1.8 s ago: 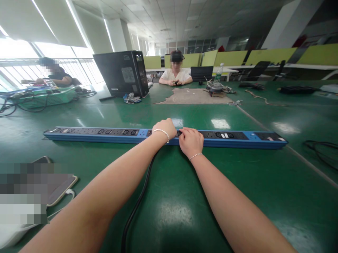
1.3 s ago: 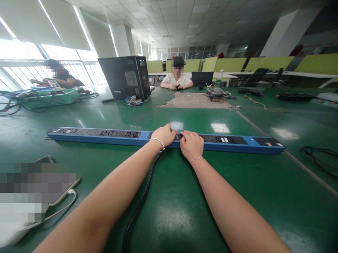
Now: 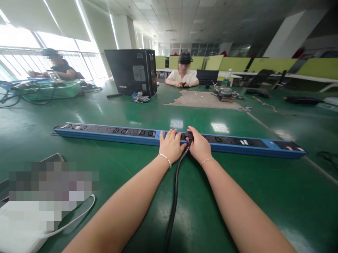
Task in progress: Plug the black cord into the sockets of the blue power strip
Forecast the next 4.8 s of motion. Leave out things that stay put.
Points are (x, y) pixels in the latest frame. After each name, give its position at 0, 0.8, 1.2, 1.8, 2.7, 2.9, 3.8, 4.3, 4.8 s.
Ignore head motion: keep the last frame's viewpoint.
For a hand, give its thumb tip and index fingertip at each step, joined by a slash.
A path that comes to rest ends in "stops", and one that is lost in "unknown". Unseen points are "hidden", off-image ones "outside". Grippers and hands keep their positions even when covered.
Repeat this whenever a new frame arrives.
black power cord with plug: (176, 186) (184, 177) (236, 183) (238, 187) (236, 191) (234, 190) (263, 195) (279, 198) (279, 201)
right hand: (189, 138)/(186, 130) (194, 132)/(194, 126) (236, 132)/(235, 129) (230, 137)/(227, 133) (229, 140)/(230, 134) (229, 140)/(230, 134) unknown

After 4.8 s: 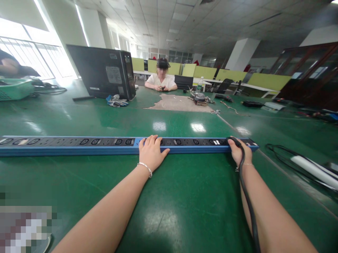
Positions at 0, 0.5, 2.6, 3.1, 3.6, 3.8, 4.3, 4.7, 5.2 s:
black power cord with plug: (245, 190) (244, 188) (251, 188) (252, 188) (260, 190) (263, 190) (250, 191) stops
right hand: (230, 140)/(230, 139) (230, 142)/(230, 139) (238, 141)/(239, 141) (238, 142)/(238, 141) unknown

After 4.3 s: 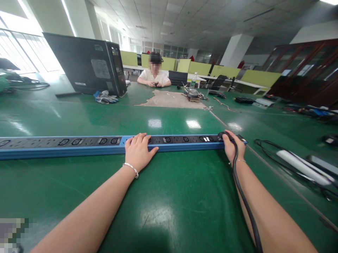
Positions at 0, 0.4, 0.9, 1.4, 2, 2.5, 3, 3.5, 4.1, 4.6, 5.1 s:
black power cord with plug: (238, 186) (238, 184) (237, 184) (232, 187) (234, 193) (231, 189) (231, 185) (228, 185) (215, 186) (207, 188) (207, 191)
right hand: (224, 135)/(225, 132) (223, 135)/(224, 132) (223, 136)/(222, 135) (221, 139)/(223, 136) (220, 138)/(223, 137) (221, 139)/(222, 137) (222, 137)/(222, 137) (217, 132)/(217, 131) (199, 135)/(198, 132) (197, 139)/(196, 134) (200, 143)/(198, 134)

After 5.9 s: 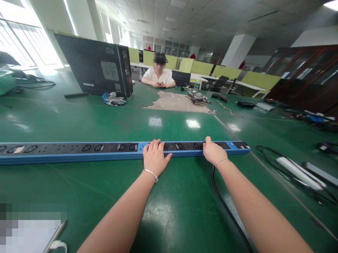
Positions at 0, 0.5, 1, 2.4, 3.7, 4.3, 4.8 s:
black power cord with plug: (218, 195) (218, 192) (204, 196) (194, 207) (186, 197) (180, 201) (152, 202)
left hand: (170, 154)/(165, 143) (170, 154)/(165, 143) (168, 153)/(164, 142) (168, 152)/(163, 143) (168, 155)/(164, 145) (170, 149)/(167, 143) (142, 137)/(142, 134)
right hand: (205, 144)/(206, 144) (204, 143)/(206, 144) (187, 140)/(187, 142) (171, 143)/(172, 142) (171, 143)/(173, 143) (178, 144)/(177, 147) (175, 147)/(173, 143)

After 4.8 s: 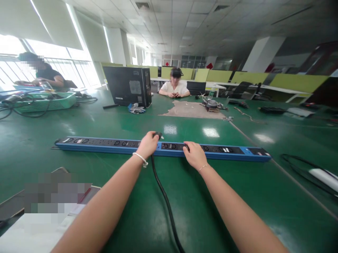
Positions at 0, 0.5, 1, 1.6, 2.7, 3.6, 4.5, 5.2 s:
black power cord with plug: (162, 190) (142, 192) (143, 190) (148, 192) (152, 195) (109, 202) (112, 203) (113, 205)
left hand: (157, 136)/(157, 134) (155, 140)/(153, 140) (157, 142)/(155, 142) (158, 143)/(156, 143) (159, 140)/(156, 139) (130, 137)/(128, 137) (134, 141)/(130, 140) (135, 142)/(131, 141)

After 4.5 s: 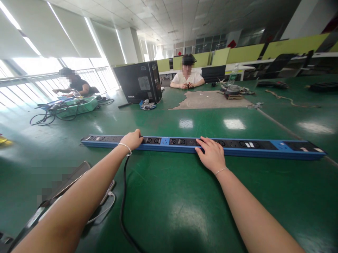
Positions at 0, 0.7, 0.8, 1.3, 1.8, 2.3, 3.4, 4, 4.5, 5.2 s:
black power cord with plug: (125, 195) (126, 197) (129, 197) (128, 195) (127, 192) (147, 193) (151, 193) (153, 195) stops
left hand: (142, 137)/(139, 137) (143, 138)/(140, 137) (143, 137)/(139, 137) (143, 138)/(140, 137) (139, 130)/(135, 134) (161, 134)/(157, 139) (165, 136)/(160, 138) (166, 137)/(161, 140) (168, 139)/(163, 141) (167, 140)/(165, 142)

